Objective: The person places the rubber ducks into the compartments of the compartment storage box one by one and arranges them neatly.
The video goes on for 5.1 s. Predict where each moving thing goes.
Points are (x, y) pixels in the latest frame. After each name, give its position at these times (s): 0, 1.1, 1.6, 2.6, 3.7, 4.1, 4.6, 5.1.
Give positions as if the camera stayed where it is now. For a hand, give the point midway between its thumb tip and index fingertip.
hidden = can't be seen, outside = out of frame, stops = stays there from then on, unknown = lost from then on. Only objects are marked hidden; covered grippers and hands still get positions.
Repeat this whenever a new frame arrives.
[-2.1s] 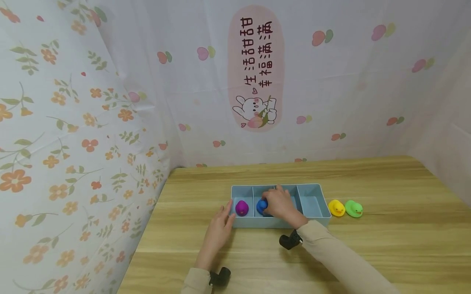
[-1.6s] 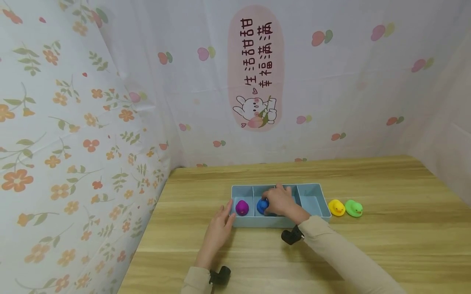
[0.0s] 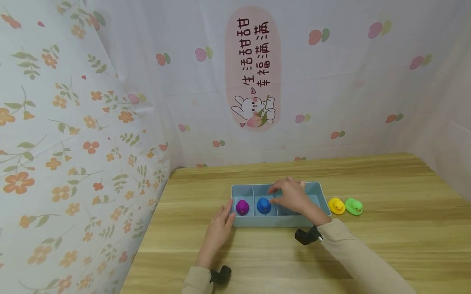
right hand: (272, 199) (291, 198) (301, 198) (322, 197) (353, 204) (357, 206) stops

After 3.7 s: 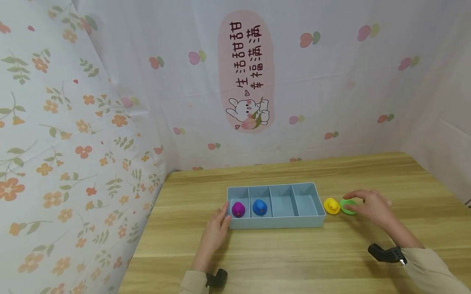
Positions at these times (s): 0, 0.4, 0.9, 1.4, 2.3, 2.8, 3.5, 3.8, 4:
green rubber duck: (348, 207) (348, 207) (348, 205) (348, 205) (350, 203) (348, 198) (341, 194) (338, 192) (334, 191)
right hand: (347, 203) (351, 205) (351, 207) (351, 206) (353, 203) (351, 198) (345, 194) (342, 193) (338, 192)

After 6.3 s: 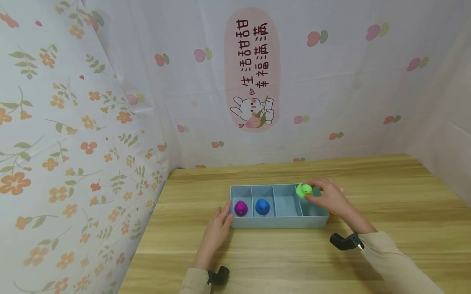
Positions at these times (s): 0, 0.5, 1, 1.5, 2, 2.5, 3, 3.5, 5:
green rubber duck: (304, 191) (296, 192) (289, 196) (285, 200) (284, 203) stops
right hand: (308, 191) (299, 192) (292, 198) (287, 201) (287, 205) (287, 206) (286, 207) (284, 201) (307, 192)

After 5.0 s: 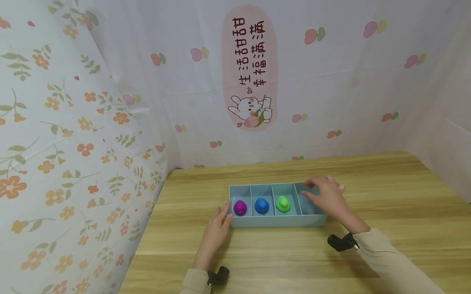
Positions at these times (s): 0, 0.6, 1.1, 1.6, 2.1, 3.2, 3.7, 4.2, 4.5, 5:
yellow rubber duck: (334, 205) (334, 205) (334, 205) (334, 205) (334, 204) (335, 203) (336, 200) (337, 196) (335, 194) (330, 191)
right hand: (306, 190) (317, 190) (328, 192) (332, 197) (334, 203) (339, 204) (339, 200) (340, 198) (339, 195) (333, 193)

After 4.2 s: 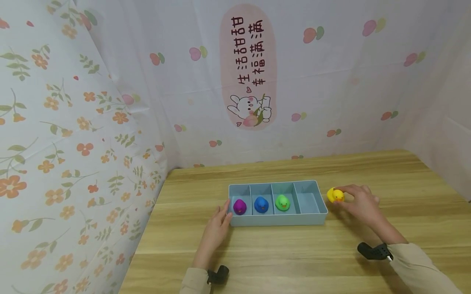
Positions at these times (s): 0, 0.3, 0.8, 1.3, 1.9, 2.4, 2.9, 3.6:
yellow rubber duck: (336, 195) (334, 193) (329, 190) (320, 189) (312, 192) (308, 196) (307, 199) (305, 202)
right hand: (339, 197) (338, 194) (332, 192) (323, 191) (315, 193) (310, 197) (310, 201) (309, 203)

